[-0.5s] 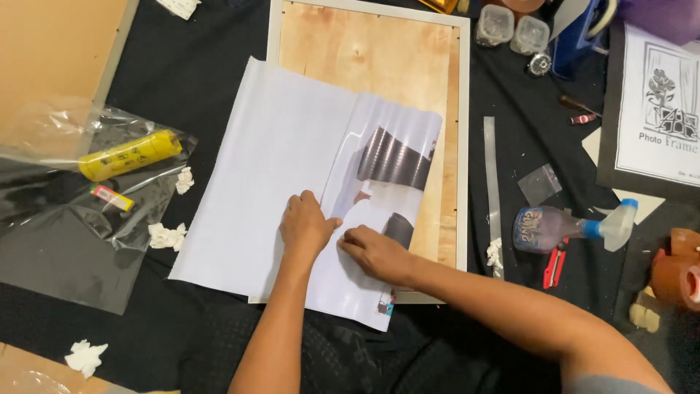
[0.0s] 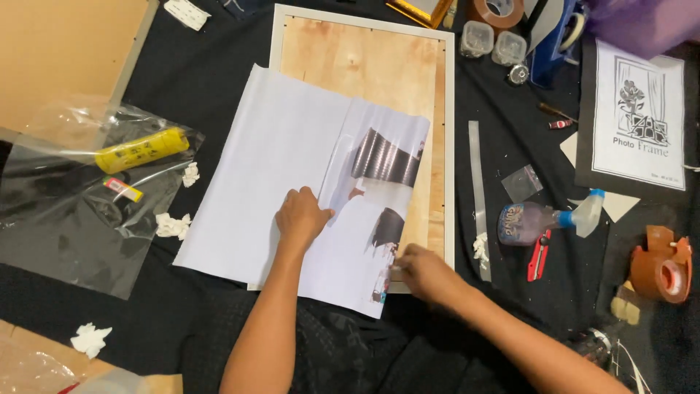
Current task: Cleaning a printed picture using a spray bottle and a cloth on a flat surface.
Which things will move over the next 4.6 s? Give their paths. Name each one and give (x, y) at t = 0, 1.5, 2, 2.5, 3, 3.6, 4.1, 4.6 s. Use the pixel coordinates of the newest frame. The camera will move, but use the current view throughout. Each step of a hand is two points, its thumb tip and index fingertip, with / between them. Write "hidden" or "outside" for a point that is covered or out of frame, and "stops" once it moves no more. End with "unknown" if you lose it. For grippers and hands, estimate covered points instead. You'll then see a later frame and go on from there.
glossy printed picture: (306, 192) (343, 207) (360, 207) (365, 212) (371, 207) (373, 205) (383, 201) (386, 200)
left hand: (326, 212)/(312, 206) (292, 199)/(284, 189) (332, 209)/(298, 192) (357, 216)/(334, 206) (346, 213)/(335, 196) (354, 207)/(339, 194) (360, 206)/(339, 200) (358, 209)/(339, 205)
right hand: (402, 274)/(400, 271) (391, 244)/(400, 232) (395, 232)/(394, 230) (393, 241)/(398, 218) (407, 235)/(414, 214) (413, 232)/(415, 214) (409, 229)/(414, 223) (409, 232)/(418, 223)

